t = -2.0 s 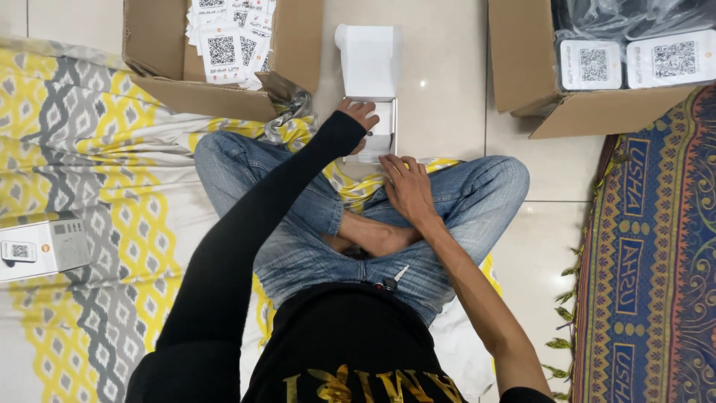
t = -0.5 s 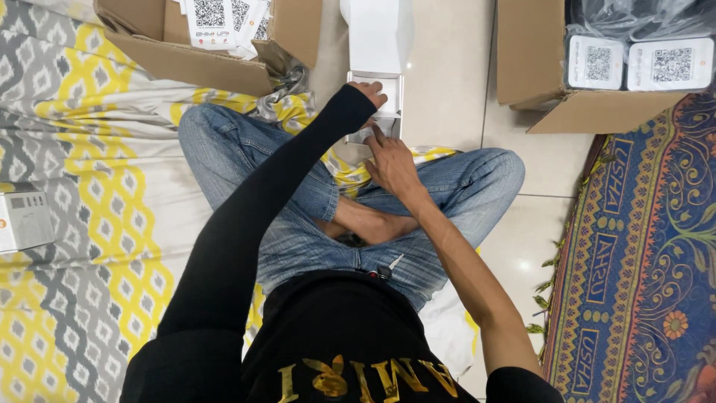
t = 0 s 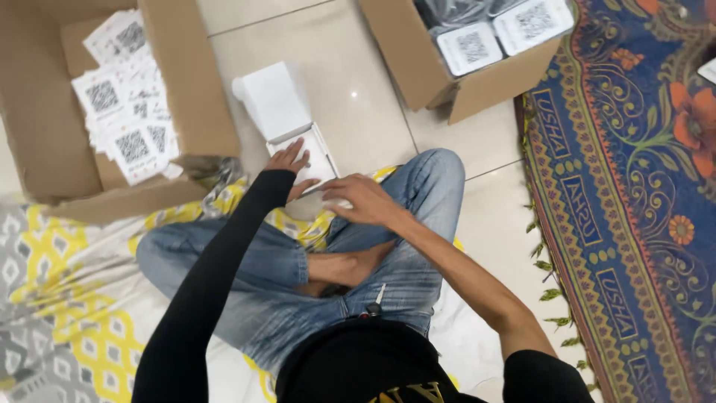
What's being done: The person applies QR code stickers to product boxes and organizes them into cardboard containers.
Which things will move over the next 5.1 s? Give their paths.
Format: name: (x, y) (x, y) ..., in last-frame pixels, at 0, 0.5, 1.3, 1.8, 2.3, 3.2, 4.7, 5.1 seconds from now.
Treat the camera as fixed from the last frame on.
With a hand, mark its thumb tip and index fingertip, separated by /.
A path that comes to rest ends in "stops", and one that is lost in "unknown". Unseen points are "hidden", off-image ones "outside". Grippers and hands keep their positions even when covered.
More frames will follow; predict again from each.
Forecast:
white QR payment device: (470, 48) (469, 58) (426, 64) (388, 162) (339, 286) (292, 202) (217, 159) (217, 159)
white folded cardboard insert: (310, 157) (304, 156) (294, 155) (294, 155) (294, 155) (294, 155) hidden hidden
left hand: (311, 184)/(307, 153) (327, 147)/(326, 133) (423, 73)/(425, 63) (390, 180)/(372, 141) (319, 268)/(320, 254) (259, 200)/(289, 192) (143, 136)/(120, 135) (127, 164)/(128, 163)
right hand: (333, 202)/(327, 188) (454, 41)/(470, 46) (456, 62)/(463, 52) (394, 158)/(393, 145) (347, 267)/(339, 257) (314, 210)/(315, 177) (247, 168)/(235, 159) (254, 193)/(245, 188)

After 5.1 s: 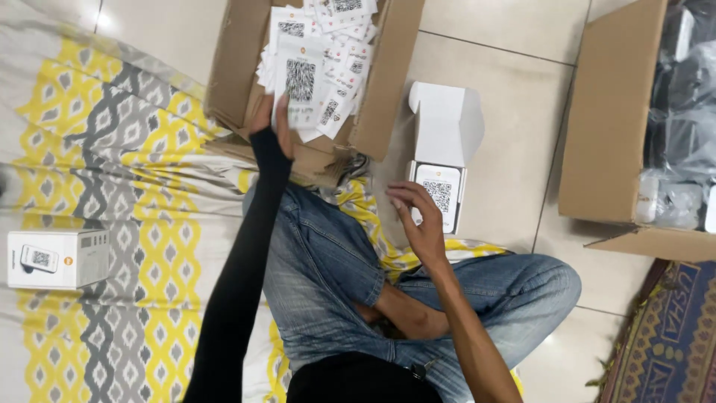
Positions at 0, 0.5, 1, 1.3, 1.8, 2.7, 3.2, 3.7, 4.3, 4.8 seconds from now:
white product box with hinged lid: (436, 196) (436, 196) (441, 180) (443, 187) (447, 199) (447, 199) hidden hidden hidden hidden
white product box with hinged lid: (56, 259) (56, 259) (56, 259) (56, 259) (56, 259) (56, 259) (56, 259) (66, 246) (165, 243) (109, 150)
QR code sticker card: (300, 81) (421, 181) (424, 189) (424, 189) hidden hidden hidden hidden hidden hidden
left hand: (284, 108)/(284, 105) (401, 182)/(386, 180) (407, 178)/(410, 137) (410, 183)/(418, 141) (376, 196)/(398, 172) (406, 214)/(402, 213) (333, 223)/(336, 194) (31, 255)/outside (166, 254)/(145, 247) (120, 194)/(78, 211)
right hand: (393, 202)/(386, 193) (431, 180)/(454, 167) (457, 172)/(464, 142) (451, 187)/(463, 149) (468, 204)/(474, 174) (430, 242)/(422, 232) (373, 215)/(369, 188) (259, 308)/(242, 300) (203, 257)/(196, 227) (196, 250)/(177, 226)

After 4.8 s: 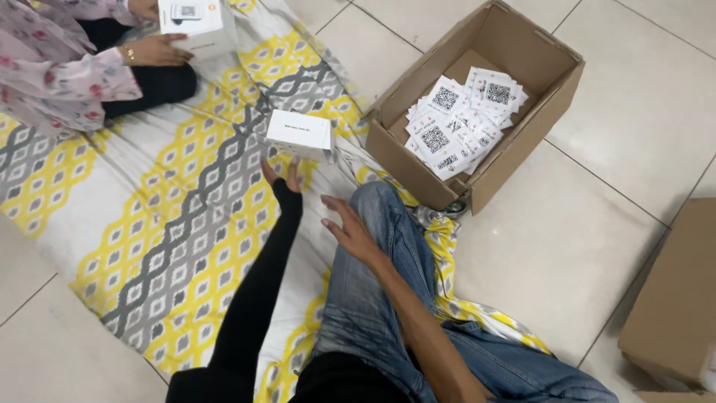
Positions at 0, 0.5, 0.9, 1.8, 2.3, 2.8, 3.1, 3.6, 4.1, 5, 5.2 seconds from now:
white product box with hinged lid: (300, 134) (313, 165) (300, 200) (525, 310) (527, 296) (548, 307) (560, 296) (560, 296) (560, 296) (529, 302) (523, 300)
white folded cardboard insert: hidden hidden hidden hidden hidden (590, 245) (599, 229) (603, 215) (553, 305) (482, 399) (482, 399)
left hand: (286, 162)/(253, 156) (290, 151)/(283, 154) (279, 214)/(280, 205) (492, 346)/(530, 318) (518, 315)/(524, 306) (535, 282)/(566, 256) (544, 248)/(562, 218) (570, 223)/(589, 181) (516, 302)/(533, 266) (497, 312)/(492, 278) (484, 303)/(486, 290)
right hand: (323, 225)/(323, 201) (350, 198)/(366, 182) (322, 236)/(324, 207) (534, 332)/(526, 319) (534, 328)/(531, 312) (558, 341)/(579, 332) (601, 288)/(626, 277) (590, 236)/(633, 215) (577, 353)/(596, 311) (540, 347)/(542, 335) (531, 343)/(538, 335)

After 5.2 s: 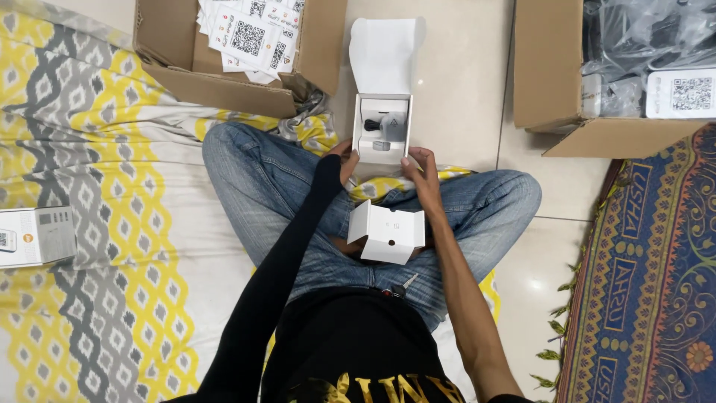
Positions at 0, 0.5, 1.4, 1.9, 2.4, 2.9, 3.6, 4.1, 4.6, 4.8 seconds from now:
white product box with hinged lid: (381, 129) (386, 129) (388, 113) (385, 116) (379, 112) (378, 121) (380, 139) stops
left hand: (356, 153)/(355, 140) (372, 158)/(371, 132) (377, 137)/(375, 135) (374, 136)/(368, 137) (375, 142)/(373, 123) (376, 133)/(369, 111) (370, 127)/(375, 97) (366, 125)/(376, 98) (368, 122)/(374, 94) (370, 120)/(374, 95)
right hand: (406, 160)/(411, 149) (407, 150)/(411, 131) (392, 130)/(379, 115) (387, 127)/(375, 114) (388, 128)/(373, 110) (383, 136)/(379, 109) (395, 146)/(402, 128) (376, 152)/(388, 142) (371, 146)/(387, 139) (370, 142)/(387, 135)

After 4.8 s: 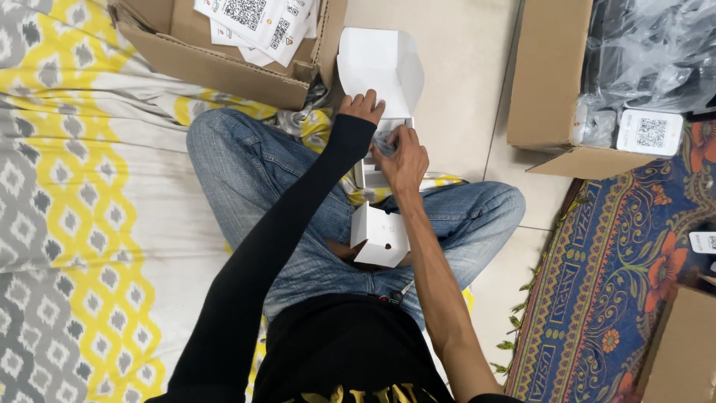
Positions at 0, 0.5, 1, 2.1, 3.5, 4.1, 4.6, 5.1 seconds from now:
white product box with hinged lid: (383, 151) (384, 148) (380, 127) (379, 132) (397, 140) (397, 140) (386, 141) (402, 153)
white folded cardboard insert: (379, 236) (379, 236) (379, 236) (379, 236) (389, 188) (384, 138) (379, 134) (411, 153)
plastic-wrapped charger with black cable: (385, 144) (388, 137) hidden (389, 134) (385, 128) hidden hidden hidden
left hand: (371, 125)/(381, 100) (374, 138)/(378, 102) (372, 146)/(389, 91) (371, 129)/(384, 84) (346, 201)/(351, 145) (349, 155)/(358, 106) (361, 143)/(353, 96) (445, 132)/(454, 68)
right hand: (372, 149)/(392, 144) (378, 141)/(394, 134) (387, 123)/(391, 105) (386, 148)/(381, 141) (413, 227)/(412, 168) (405, 163)/(409, 116) (392, 146)/(416, 106) (569, 143)/(589, 121)

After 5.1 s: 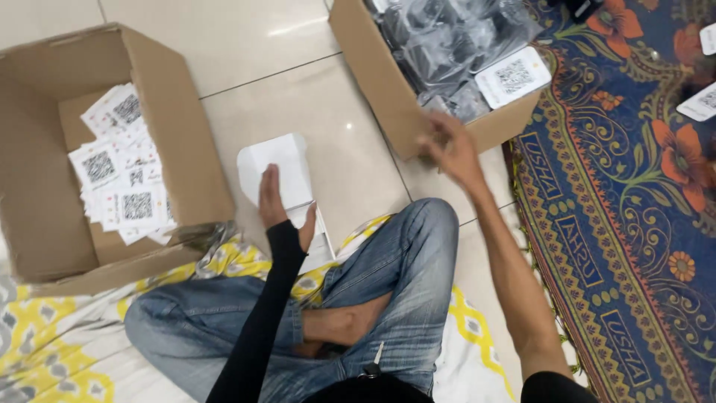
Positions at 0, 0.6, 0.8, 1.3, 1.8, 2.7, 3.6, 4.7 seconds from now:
white product box with hinged lid: (300, 235) (300, 235) (300, 235) (300, 235) (300, 235) (300, 235) (285, 212) (269, 217)
white QR payment device: (512, 77) (490, 119) (392, 323) (329, 310) (287, 218) (233, 211) hidden hidden
QR code sticker card: (136, 206) (136, 206) (136, 206) (136, 206) (136, 206) (132, 196) (298, 216) (298, 216)
left hand: (316, 205)/(275, 168) (426, 204)/(414, 152) (382, 334)/(368, 251) (334, 351)/(301, 289) (303, 255)/(289, 223) (116, 217)/(117, 213) (262, 182)/(234, 174) (259, 212)/(238, 189)
right hand: (427, 142)/(430, 115) (495, 122)/(501, 114) (403, 308)/(396, 292) (353, 346)/(340, 266) (322, 249)/(314, 215) (219, 216)/(209, 198) (293, 186)/(314, 159) (298, 202)/(278, 175)

